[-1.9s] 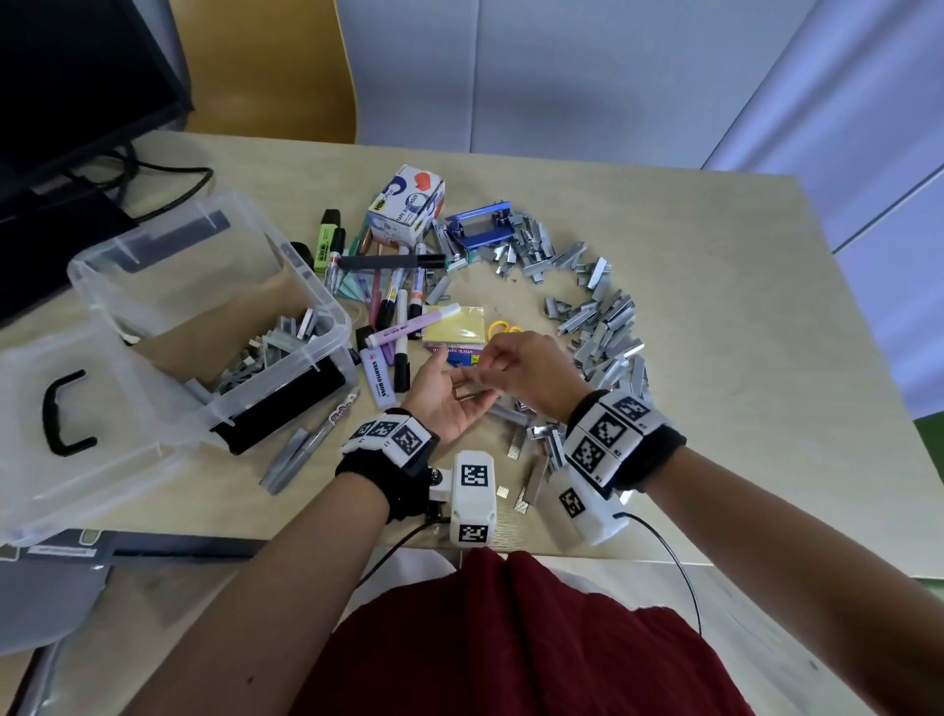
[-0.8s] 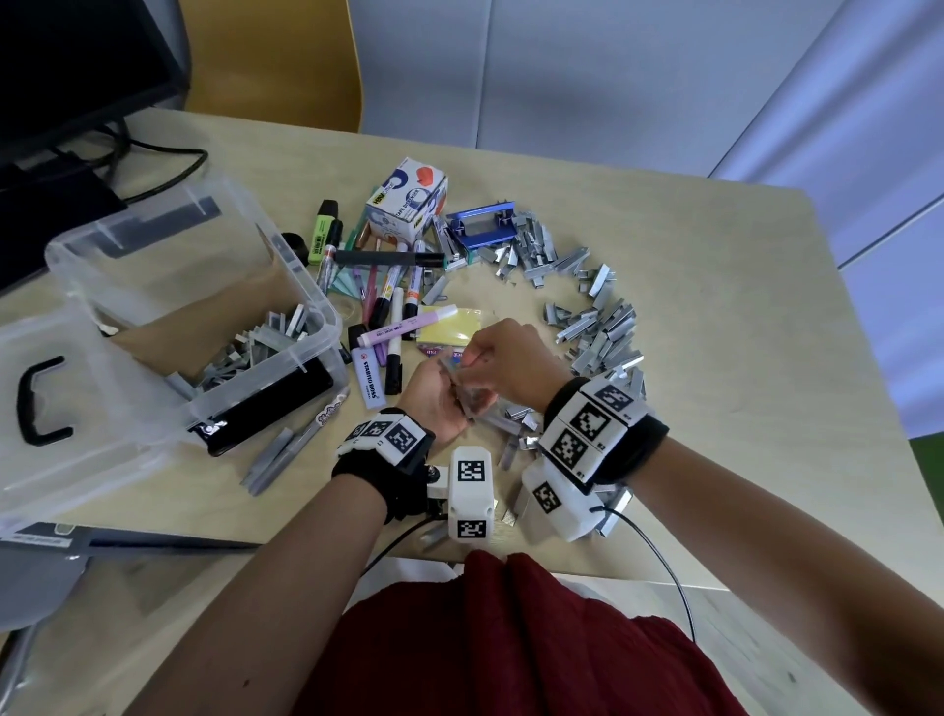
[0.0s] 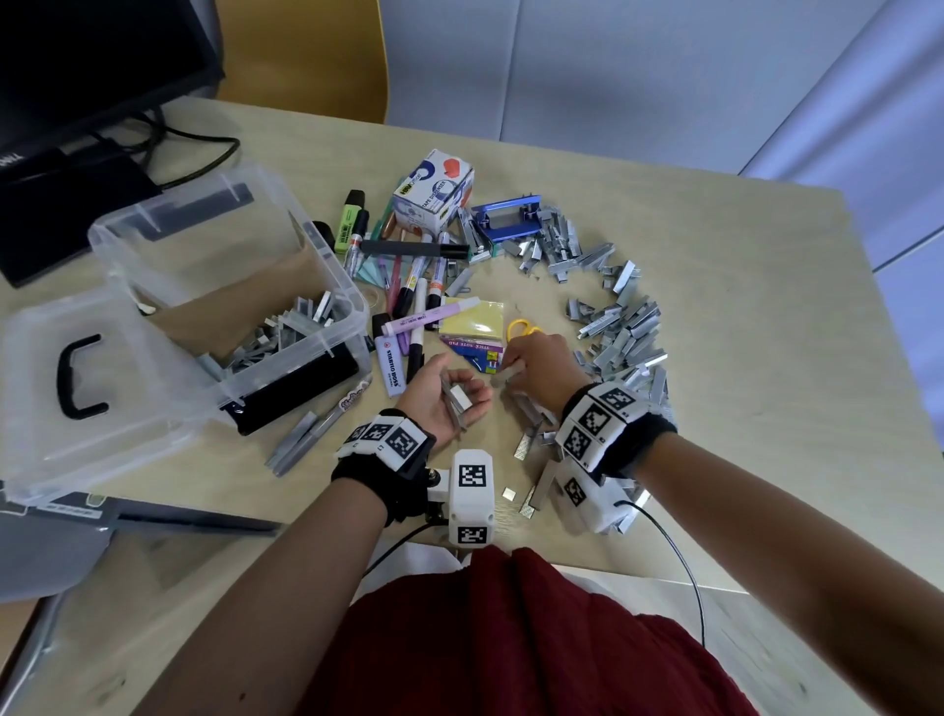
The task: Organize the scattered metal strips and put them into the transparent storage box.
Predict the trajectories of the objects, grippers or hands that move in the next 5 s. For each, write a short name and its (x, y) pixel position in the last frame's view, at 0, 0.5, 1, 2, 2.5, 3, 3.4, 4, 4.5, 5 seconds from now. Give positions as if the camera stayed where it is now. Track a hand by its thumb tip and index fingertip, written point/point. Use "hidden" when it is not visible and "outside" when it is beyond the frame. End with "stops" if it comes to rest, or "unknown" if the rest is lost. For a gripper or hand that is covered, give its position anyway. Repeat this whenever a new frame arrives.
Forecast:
bunch of metal staple strips: (456, 400) (463, 398) (460, 404) (455, 419) (453, 396) (500, 384) (497, 375) (487, 314) (505, 301) hidden
bunch of metal staple strips: hidden hidden hidden (562, 348) (572, 343) (584, 338) (595, 333) hidden hidden (613, 310)
left hand: (445, 353)/(468, 376) (477, 346)/(473, 363) (498, 385)/(470, 392) (492, 407)/(481, 417) (485, 347)/(467, 364) (507, 397)/(505, 380) (518, 387)/(500, 387) (502, 295)/(510, 279) (517, 315)/(518, 316) (522, 310)/(521, 307)
right hand: (508, 378)/(502, 364) (528, 345)/(505, 350) (515, 389)/(508, 370) (553, 364)/(549, 355) (510, 354)/(539, 352) (515, 372)/(537, 365) (566, 307)/(560, 324) (538, 331)/(544, 334) (539, 325)/(542, 336) (595, 285)/(585, 293)

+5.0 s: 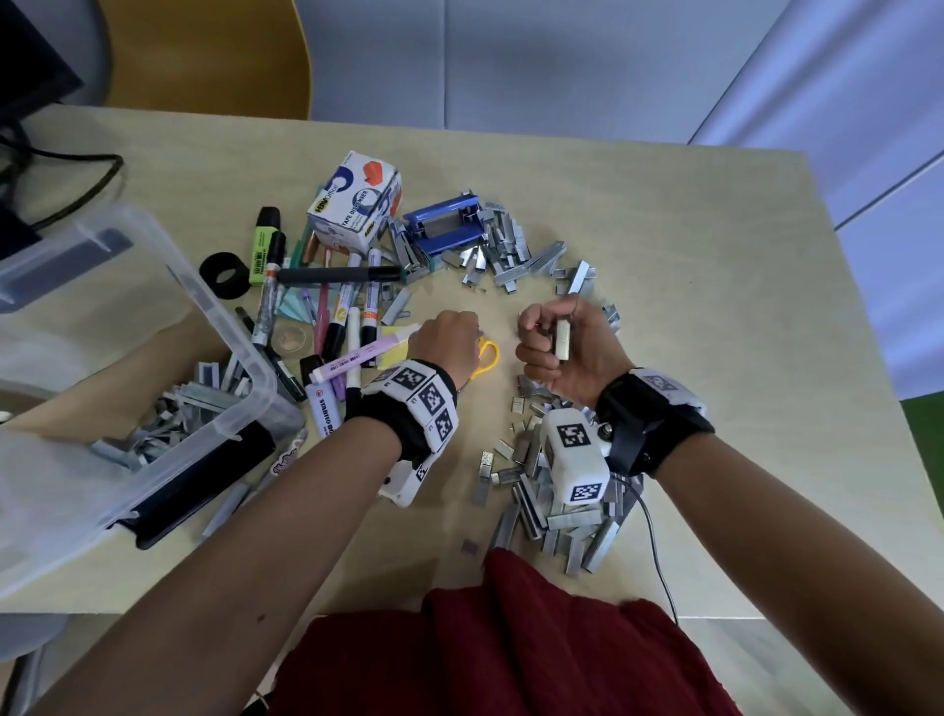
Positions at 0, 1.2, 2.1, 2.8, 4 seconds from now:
bunch of metal staple strips: hidden (463, 338) (440, 336) (466, 354) hidden
bunch of metal staple strips: (562, 340) (526, 316) (568, 311) hidden hidden
left hand: (468, 333)/(468, 326) (458, 336)/(458, 328) (446, 311)/(446, 321) (492, 319)/(480, 340) (530, 326)/(509, 316)
right hand: (540, 309)/(528, 325) (511, 327)/(523, 325) (549, 301)/(559, 301) (534, 340)/(558, 333) (575, 344)/(592, 350)

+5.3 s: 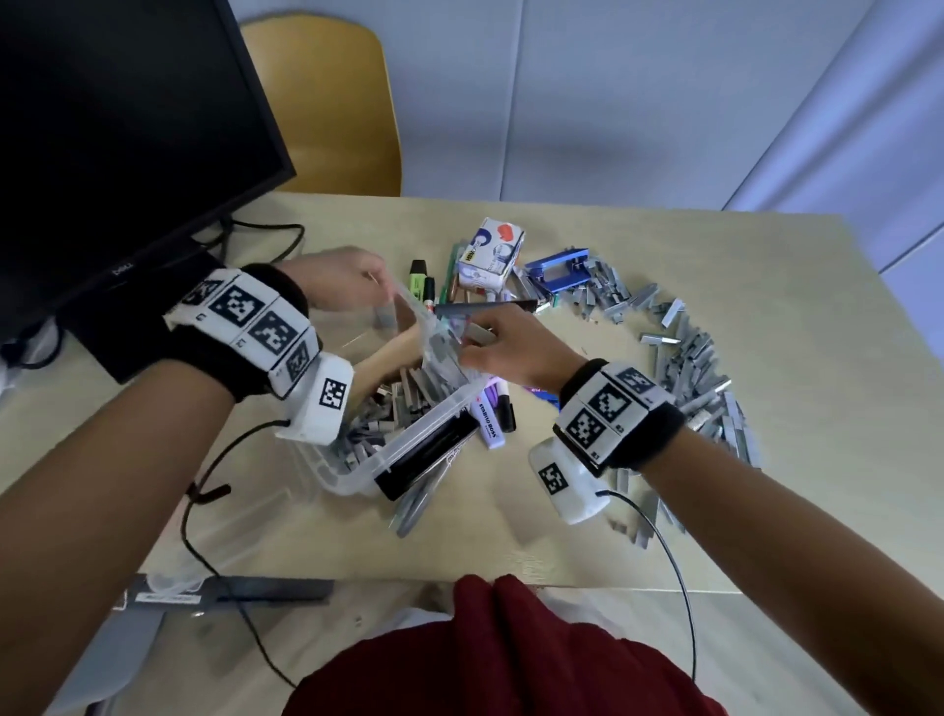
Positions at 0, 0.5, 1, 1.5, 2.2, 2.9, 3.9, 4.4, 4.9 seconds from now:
bunch of metal staple strips: (475, 335) (387, 401) hidden hidden hidden hidden hidden hidden hidden
left hand: (388, 296)/(395, 300) (357, 286)/(344, 249) (442, 263)/(427, 271) (631, 380)/(632, 391) (616, 459)/(595, 440) (626, 426)/(609, 411) (629, 415)/(605, 407) (596, 393)/(603, 408) (603, 400)/(592, 415)
right hand: (455, 357)/(455, 362) (375, 422)/(364, 405) (489, 338)/(472, 334) (675, 440)/(661, 437) (643, 431)/(646, 434) (654, 420)/(673, 427) (654, 412)/(676, 418) (634, 416)/(661, 418) (695, 363)/(688, 381)

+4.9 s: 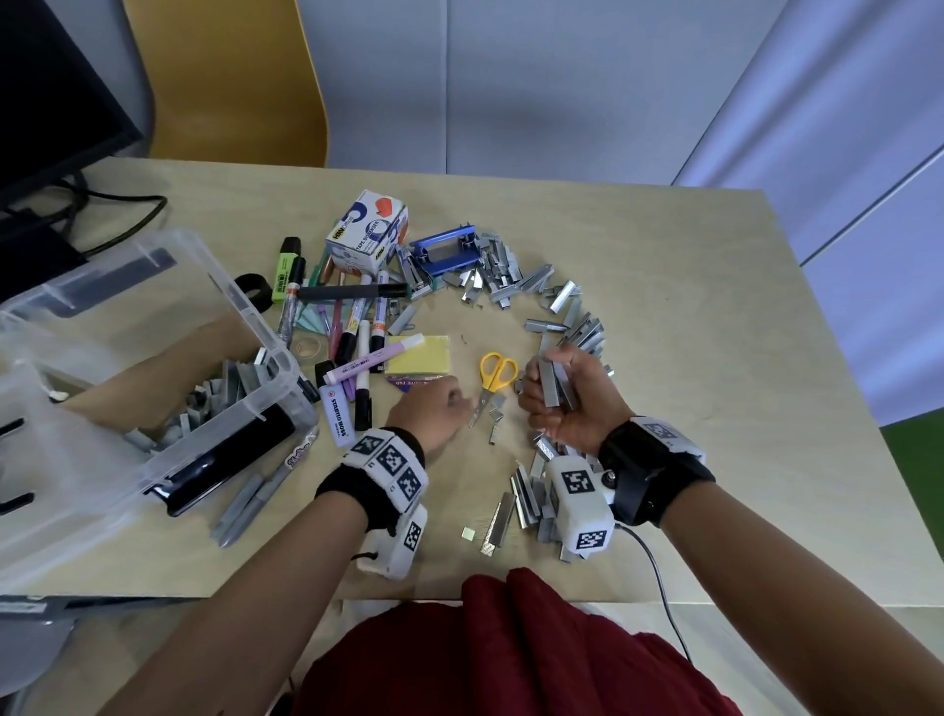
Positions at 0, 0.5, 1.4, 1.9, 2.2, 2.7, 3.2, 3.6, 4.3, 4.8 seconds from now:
bunch of metal staple strips: (556, 382) (578, 409) (588, 398) (594, 391) (589, 389) (552, 338) (544, 352) (539, 363) (520, 365) (505, 368)
bunch of metal staple strips: hidden hidden hidden (487, 379) (503, 370) (486, 385) (459, 383) (467, 379) (450, 387) (464, 391)
left hand: (469, 394)/(451, 412) (484, 394)/(480, 408) (505, 395)/(498, 386) (501, 353)/(498, 360) (510, 332)/(537, 363) (495, 355)/(501, 376) (457, 350)/(477, 370) (470, 347)/(496, 370) (446, 356)/(465, 372) (458, 361)/(484, 379)
right hand: (536, 358)/(535, 377) (551, 381)/(563, 390) (540, 393)/(542, 390) (564, 366)/(579, 374) (556, 364)/(573, 375) (533, 345)/(538, 348) (508, 376)/(515, 364) (522, 380)/(534, 374) (490, 403)/(493, 375) (482, 379)/(487, 375)

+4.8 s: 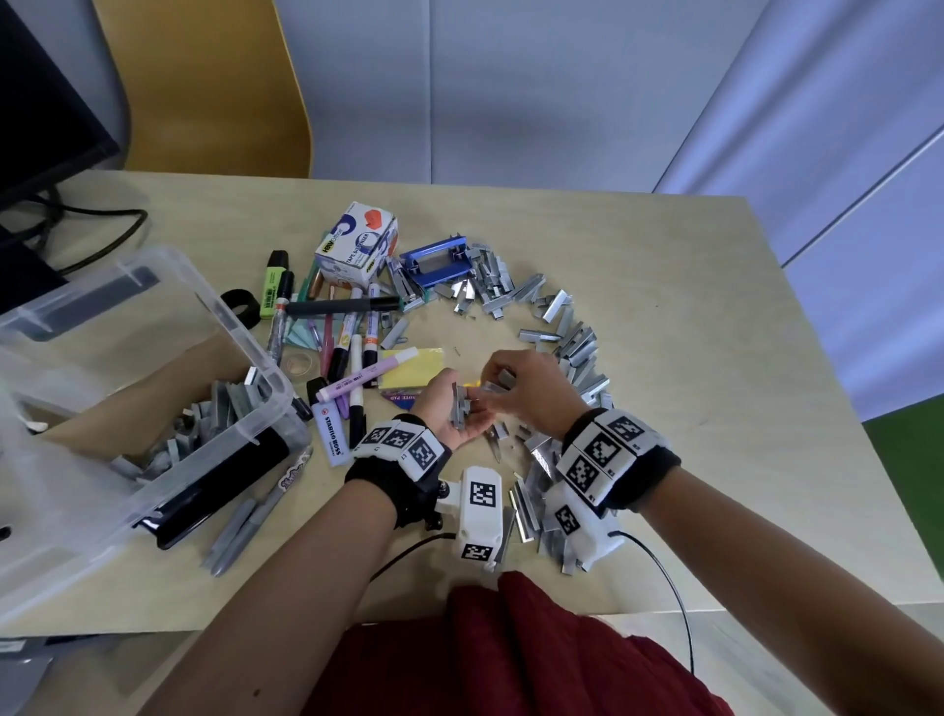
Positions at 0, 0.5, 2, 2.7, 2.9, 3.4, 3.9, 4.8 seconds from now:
bunch of metal staple strips: (501, 381) hidden hidden (577, 385) (524, 358) (268, 336) (194, 381) hidden
bunch of metal staple strips: (460, 404) (459, 413) hidden (489, 354) (429, 308) (153, 325) hidden hidden
left hand: (454, 374)/(481, 392) (481, 373)/(472, 395) (518, 417)/(509, 400) (495, 359)/(493, 364) (445, 308)/(441, 318) (179, 353)/(152, 367) (127, 351)/(145, 371) (344, 246)/(347, 258)
right hand: (479, 393)/(484, 388) (522, 409)/(529, 413) (541, 416)/(546, 416) (558, 349)/(547, 364) (495, 320)/(489, 335) (221, 301)/(216, 324) (169, 345)/(163, 355) (438, 309)/(427, 314)

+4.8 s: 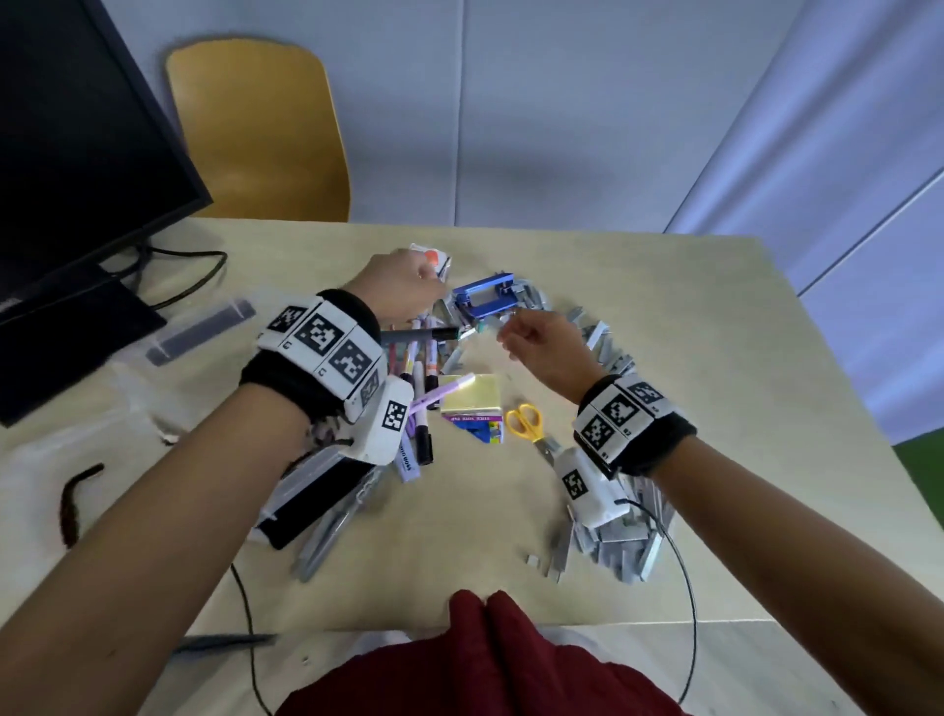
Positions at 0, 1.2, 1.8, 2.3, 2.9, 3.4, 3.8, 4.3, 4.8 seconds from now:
bunch of metal staple strips: hidden (540, 387) (531, 393) (552, 385) hidden hidden hidden hidden (526, 362)
left hand: (437, 283)/(436, 293) (527, 351)/(558, 362) (531, 367)/(544, 373) (548, 357)/(567, 356) (547, 373)/(538, 392) (553, 374)/(528, 366) (535, 371)/(520, 363) (535, 369)/(516, 373) (529, 330)/(541, 351)
right hand: (508, 337)/(498, 341) (559, 353)/(555, 347) (606, 378)/(592, 377) (560, 356)/(553, 356) (582, 410)/(580, 399) (579, 410)/(578, 408) (617, 348)/(613, 348) (581, 393)/(581, 388) (608, 343)/(607, 347)

